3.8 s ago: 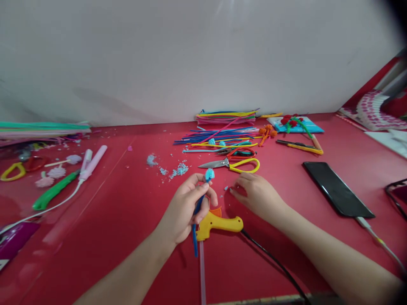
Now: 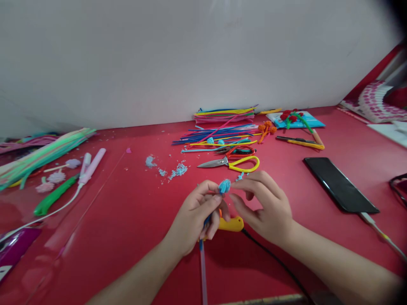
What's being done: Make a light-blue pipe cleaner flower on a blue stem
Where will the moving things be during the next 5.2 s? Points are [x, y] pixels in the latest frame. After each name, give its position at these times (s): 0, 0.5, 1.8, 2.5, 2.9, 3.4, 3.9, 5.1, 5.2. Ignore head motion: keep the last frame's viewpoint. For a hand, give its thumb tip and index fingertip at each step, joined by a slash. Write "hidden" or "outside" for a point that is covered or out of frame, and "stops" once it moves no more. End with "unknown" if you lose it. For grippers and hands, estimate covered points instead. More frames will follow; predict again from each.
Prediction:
light-blue pipe cleaner flower on blue stem: [224, 187] [214, 203] [194, 193] [233, 167] [224, 133] [224, 137] [229, 135] stops
yellow hot glue gun: [223, 224] [209, 223] [256, 169] [217, 215] stops
left hand: [221, 195]/[224, 199] [203, 206]/[213, 201] [185, 198]/[196, 195] [222, 161]/[235, 166] [226, 135]/[230, 143] [219, 139]/[215, 126] [236, 147]/[246, 106] [239, 143]/[246, 111] [237, 142]/[248, 109]
right hand: [238, 196]/[233, 190] [219, 230]/[219, 215] [241, 180]/[244, 175] [250, 173]/[238, 163] [231, 143]/[219, 114] [225, 138]/[224, 139] [229, 137]/[226, 139] [231, 134]/[226, 128] [231, 135]/[227, 129]

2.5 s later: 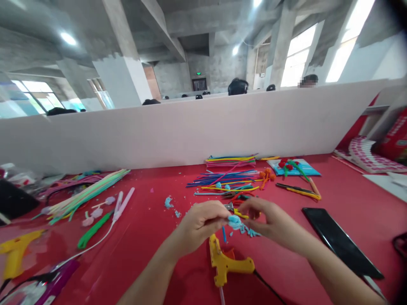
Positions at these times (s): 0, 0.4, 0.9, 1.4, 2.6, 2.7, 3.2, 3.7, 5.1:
light-blue pipe cleaner flower on blue stem: [234, 222] [227, 203] [228, 200] [230, 203] [231, 202] [231, 202] [226, 197] [225, 201] [227, 196]
left hand: [226, 221]/[233, 224] [228, 204]/[231, 207] [225, 200]/[222, 190] [234, 211]/[238, 190] [235, 209]/[238, 193] [234, 208]/[239, 193] [232, 206]/[232, 186] [231, 204]/[234, 191] [234, 201]/[235, 193]
right hand: [247, 226]/[239, 217] [230, 210]/[224, 196] [228, 201]/[228, 202] [231, 202]/[228, 205] [232, 200]/[228, 199] [232, 201]/[228, 200] [232, 199]/[232, 200] [231, 200]/[229, 201] [237, 201]/[234, 200]

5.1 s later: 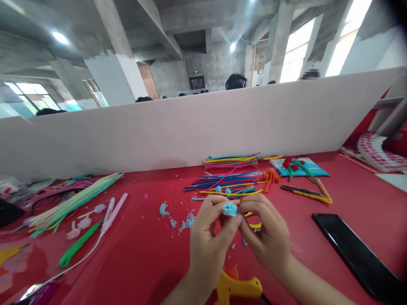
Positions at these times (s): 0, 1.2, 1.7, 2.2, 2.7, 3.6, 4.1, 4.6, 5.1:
light-blue pipe cleaner flower on blue stem: [230, 210] [195, 222] [214, 234] [216, 240] [216, 240] [215, 239] [215, 239] [215, 237] [209, 231]
yellow hot glue gun: [230, 286] [234, 262] [259, 257] [258, 270] hidden hidden [257, 271] [255, 267] [226, 280]
left hand: [238, 216]/[240, 206] [202, 230]/[201, 233] [218, 244]/[217, 249] [222, 249]/[216, 254] [222, 248]/[217, 256] [222, 249]/[216, 257] [222, 248]/[216, 256] [218, 246]/[215, 252] [215, 240]/[211, 245]
right hand: [241, 215]/[238, 216] [252, 273]/[241, 262] [251, 269]/[250, 267] [248, 280]/[251, 286] unknown

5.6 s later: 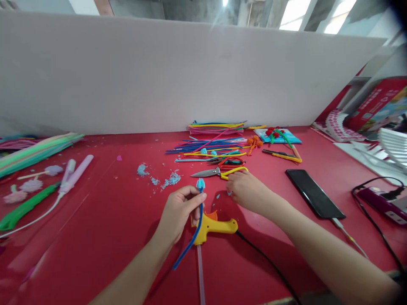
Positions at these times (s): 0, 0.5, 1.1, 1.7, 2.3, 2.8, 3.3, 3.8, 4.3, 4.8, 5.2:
light-blue pipe cleaner flower on blue stem: [201, 186] [203, 188] [207, 190] [213, 197] [215, 198] [214, 195] [214, 195] [214, 195] [213, 195] [210, 193] [190, 178]
small light-blue pipe cleaner petal: hidden hidden [214, 203] [217, 197] [218, 197] [218, 194] [217, 194] [217, 195] [216, 194] hidden hidden
left hand: [206, 193]/[202, 201] [210, 196]/[206, 205] [213, 199]/[209, 207] [217, 205]/[212, 211] [219, 207]/[214, 213] [217, 204]/[212, 212] [217, 205]/[213, 212] [217, 204]/[213, 212] [218, 203]/[214, 212] [214, 199]/[209, 208] [196, 186]/[197, 189]
right hand: [232, 190]/[232, 192] [222, 202]/[220, 202] [216, 201]/[219, 200] [222, 195]/[221, 197] [222, 195]/[220, 195] [222, 202]/[219, 193] [219, 201]/[217, 194] [221, 200]/[217, 195] [221, 200]/[218, 194] [224, 200]/[221, 197] [214, 235]/[210, 220]

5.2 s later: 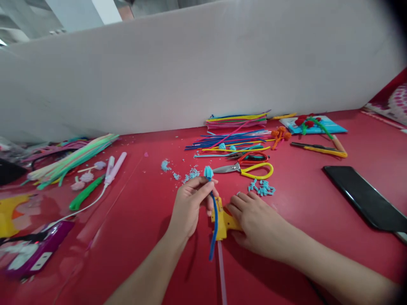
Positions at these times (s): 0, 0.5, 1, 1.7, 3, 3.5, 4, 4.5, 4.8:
light-blue pipe cleaner flower on blue stem: [209, 175] [204, 175] [208, 175] [207, 176] [207, 176] [206, 176] [207, 176] [206, 176] [196, 169]
yellow hot glue gun: [223, 220] [244, 186] [255, 199] [255, 198] [256, 199] [255, 198] [255, 201] [249, 199] [233, 201]
left hand: [214, 183]/[216, 186] [208, 182]/[211, 183] [212, 184]/[211, 189] [212, 184]/[211, 191] [211, 183]/[210, 191] [211, 183]/[210, 190] [212, 184]/[210, 191] [211, 183]/[210, 190] [200, 176]/[200, 181]
right hand: [234, 233]/[229, 217] [251, 200]/[246, 191] [246, 211]/[245, 216] [245, 210]/[249, 215] [242, 212]/[242, 217] [243, 208]/[244, 214] [240, 213]/[245, 218] [240, 208]/[240, 212] [238, 213]/[238, 211]

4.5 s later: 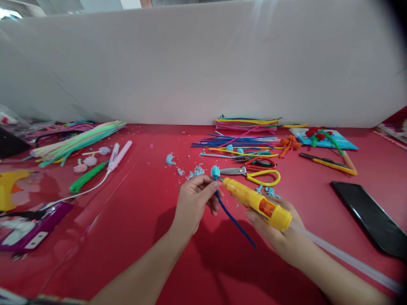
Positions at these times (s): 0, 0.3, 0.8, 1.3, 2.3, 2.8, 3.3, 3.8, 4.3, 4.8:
light-blue pipe cleaner flower on blue stem: [216, 175] [206, 166] [226, 181] [232, 186] [241, 196] stops
yellow hot glue gun: [257, 203] [237, 204] [235, 226] stops
left hand: [221, 182]/[218, 190] [209, 174]/[209, 179] [228, 188]/[226, 195] [233, 193]/[231, 201] [242, 204]/[237, 213] [242, 203]/[237, 211] [243, 203]/[238, 209] stops
right hand: [249, 212]/[248, 216] [243, 217]/[243, 214] [253, 192]/[249, 193] [252, 189]/[247, 192] [253, 201]/[252, 202] [255, 199]/[254, 194] [250, 202]/[249, 197] stops

